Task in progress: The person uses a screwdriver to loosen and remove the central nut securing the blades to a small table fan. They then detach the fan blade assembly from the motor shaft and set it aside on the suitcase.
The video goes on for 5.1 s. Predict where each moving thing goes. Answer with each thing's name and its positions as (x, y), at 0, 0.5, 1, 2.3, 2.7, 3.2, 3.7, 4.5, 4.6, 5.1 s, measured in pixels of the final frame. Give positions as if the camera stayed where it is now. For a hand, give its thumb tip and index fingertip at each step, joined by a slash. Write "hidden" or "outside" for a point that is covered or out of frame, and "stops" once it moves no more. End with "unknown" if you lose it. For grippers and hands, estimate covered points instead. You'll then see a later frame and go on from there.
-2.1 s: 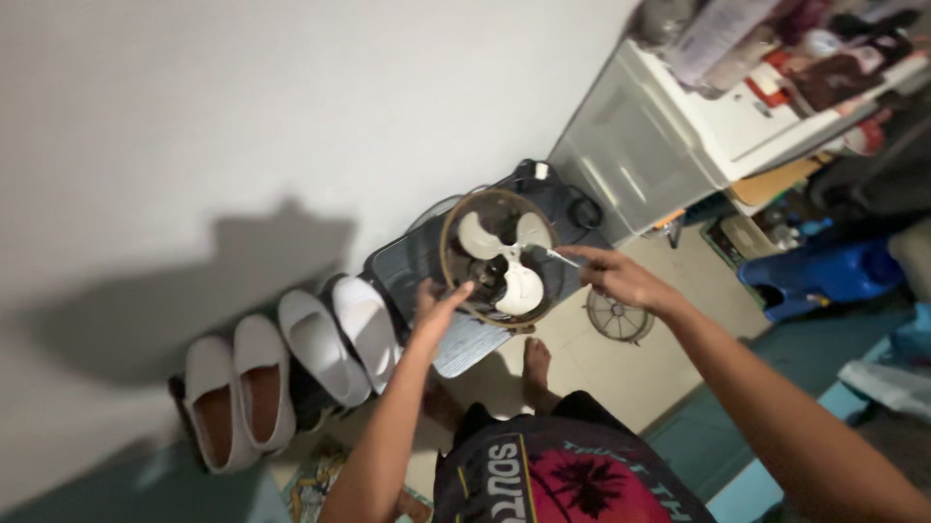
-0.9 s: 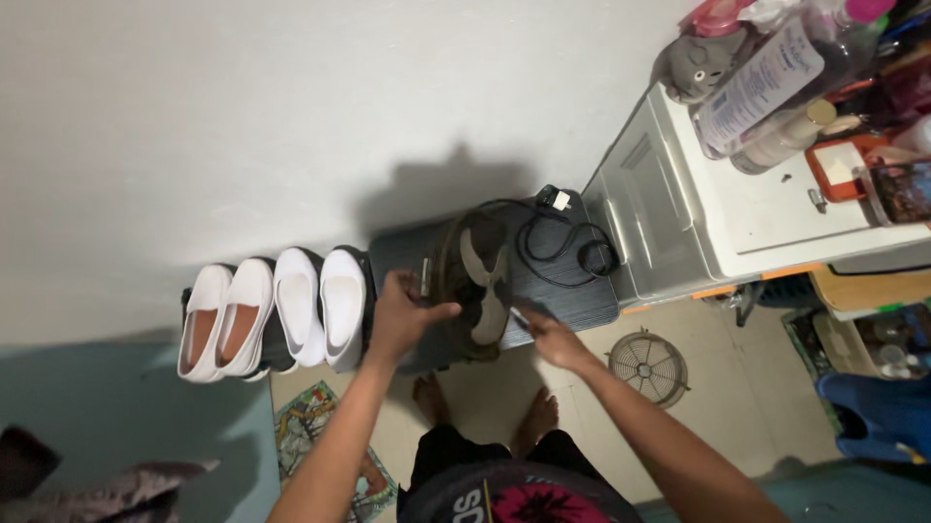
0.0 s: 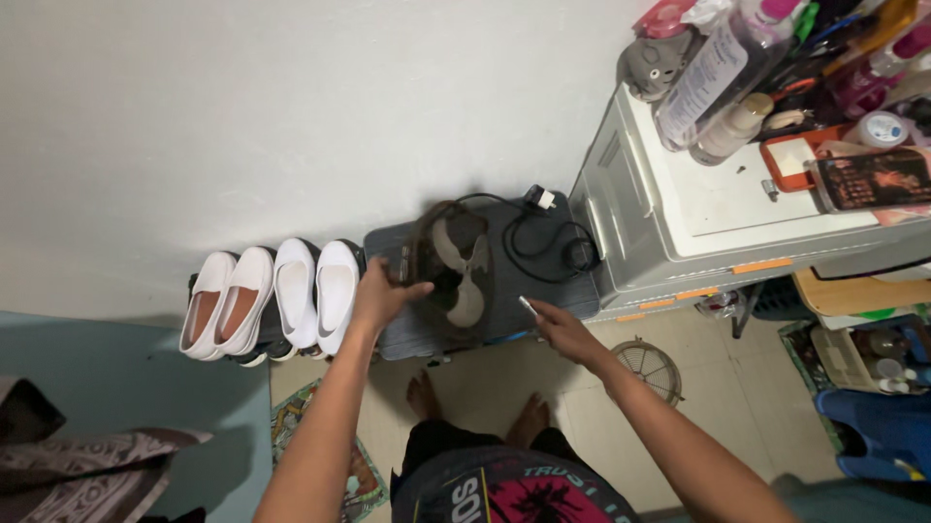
small table fan with white blades: (451, 273) (439, 268) (448, 270) (444, 264) (443, 268) (441, 268) (435, 265) (424, 267) stops
black-handled screwdriver: (534, 312) (499, 307) (476, 317) (452, 318) (454, 308) (431, 286) (420, 285) (438, 282) (430, 280) (444, 285)
left hand: (429, 288)/(388, 265) (400, 285)/(381, 269) (404, 293)/(390, 278) (410, 300)/(412, 291) (409, 302)/(413, 294) (409, 300)/(414, 292) (410, 299)/(411, 292) (404, 295)/(405, 287) stops
right hand: (537, 318)/(526, 301) (498, 316)/(495, 310) (459, 308)/(459, 326) (444, 330)/(452, 311) (453, 308)/(437, 289) (440, 288)/(432, 283) (428, 295)/(425, 287) (436, 285)/(440, 279) (431, 287)/(427, 278) (446, 292)/(447, 284)

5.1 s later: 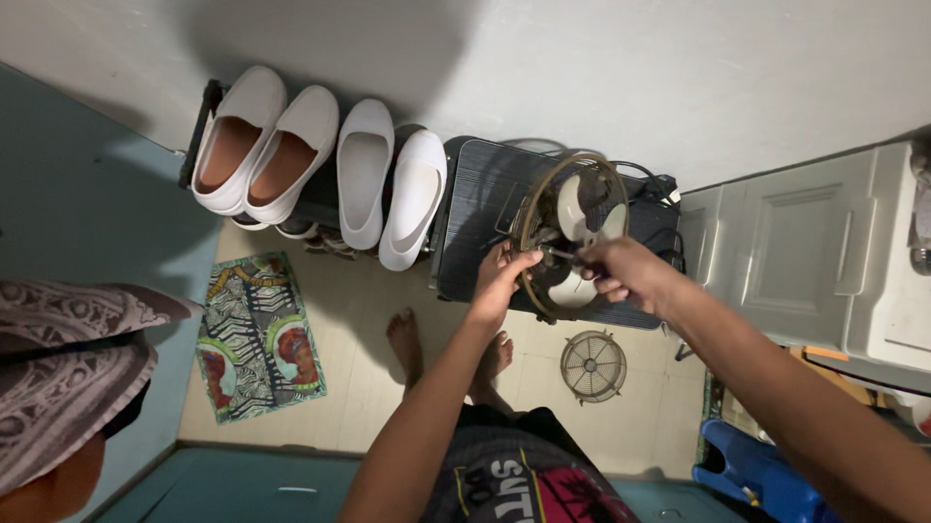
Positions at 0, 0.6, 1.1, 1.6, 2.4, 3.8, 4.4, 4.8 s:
left hand: (536, 255)/(528, 251) (532, 253)/(527, 243) (527, 252)/(524, 246) (497, 234)/(515, 238) (515, 254)/(523, 249) stops
right hand: (585, 272)/(577, 259) (581, 255)/(576, 263) (573, 266)/(583, 235) (596, 280)/(564, 251) (584, 274)/(584, 254) (588, 279)/(584, 255) (590, 276)/(584, 250) (595, 276)/(591, 248)

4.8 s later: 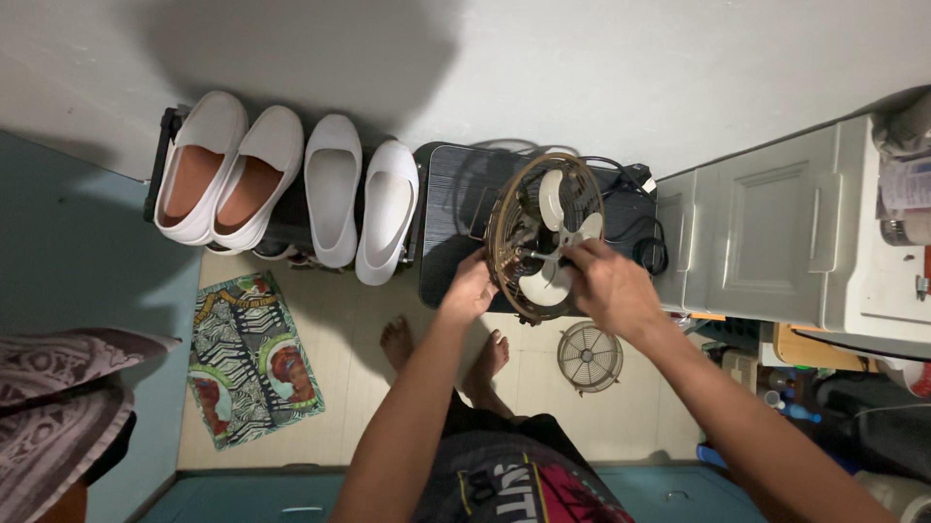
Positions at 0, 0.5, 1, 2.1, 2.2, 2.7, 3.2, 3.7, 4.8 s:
black-handled screwdriver: (559, 259) (591, 257) (637, 273) hidden hidden (597, 277) stops
left hand: (501, 256)/(505, 247) (499, 255)/(503, 246) (476, 263)/(493, 259) (489, 260)/(497, 257) stops
right hand: (573, 277)/(566, 249) (597, 268)/(592, 251) (638, 290)/(642, 279) (531, 261)/(534, 250) (520, 262)/(528, 249) (519, 259)/(522, 250) stops

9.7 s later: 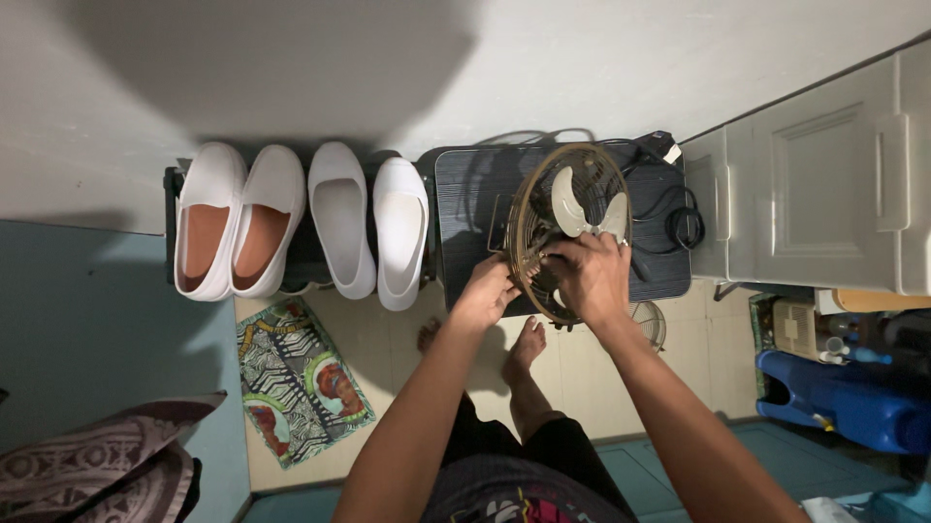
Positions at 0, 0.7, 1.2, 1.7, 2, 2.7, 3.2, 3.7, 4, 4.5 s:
small table fan with white blades: (569, 228) (569, 228) (568, 228) (570, 230) (566, 230) (568, 234) (542, 245) (546, 245) (544, 243) (539, 230)
left hand: (519, 262)/(527, 255) (517, 261)/(524, 253) (519, 260)/(526, 252) (521, 260)/(526, 253) (516, 256)/(524, 250) (519, 274)/(510, 244) (479, 277)/(492, 258) (482, 277)/(497, 263) (479, 276)/(494, 262) (474, 271)/(491, 257)
right hand: (547, 263)/(549, 251) (549, 262)/(550, 245) (549, 263)/(551, 253) (546, 263)/(551, 251) (617, 250)/(618, 248) (638, 273)/(637, 263) (626, 285)/(624, 271) (629, 285)/(627, 275) (630, 287)/(622, 276) (542, 319)/(555, 285)

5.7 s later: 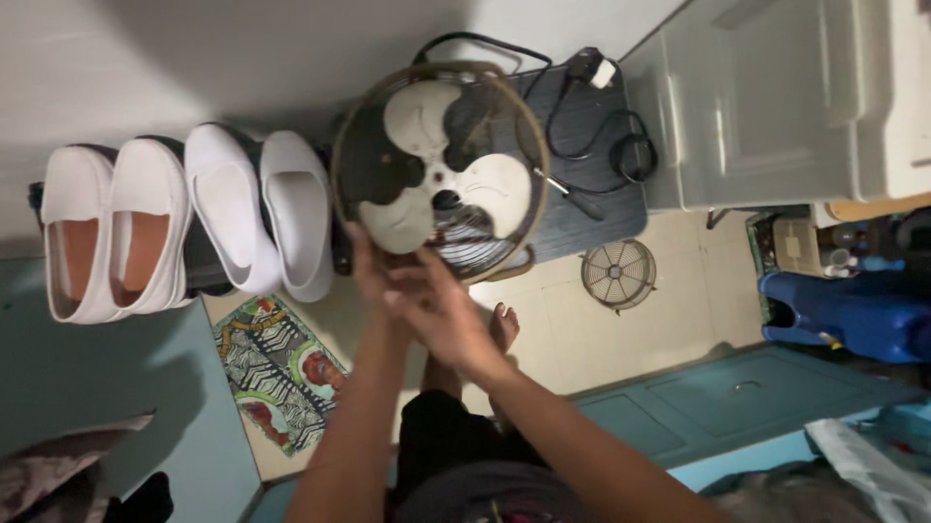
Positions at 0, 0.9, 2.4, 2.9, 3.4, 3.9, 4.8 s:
small table fan with white blades: (441, 174) (401, 194) (469, 193) (471, 193) (472, 193) (477, 180) (401, 169)
left hand: (348, 234)/(397, 216) (311, 240)/(366, 223) (399, 214)/(405, 209) (409, 219)/(408, 209) (418, 216)/(410, 207) (436, 202)/(420, 196) (239, 169)/(283, 139)
right hand: (393, 299)/(420, 246) (371, 273)/(367, 273) (554, 215)/(546, 228) (560, 212)/(551, 224) (558, 214)/(549, 227) (558, 201)/(555, 217) (694, 118)/(668, 128)

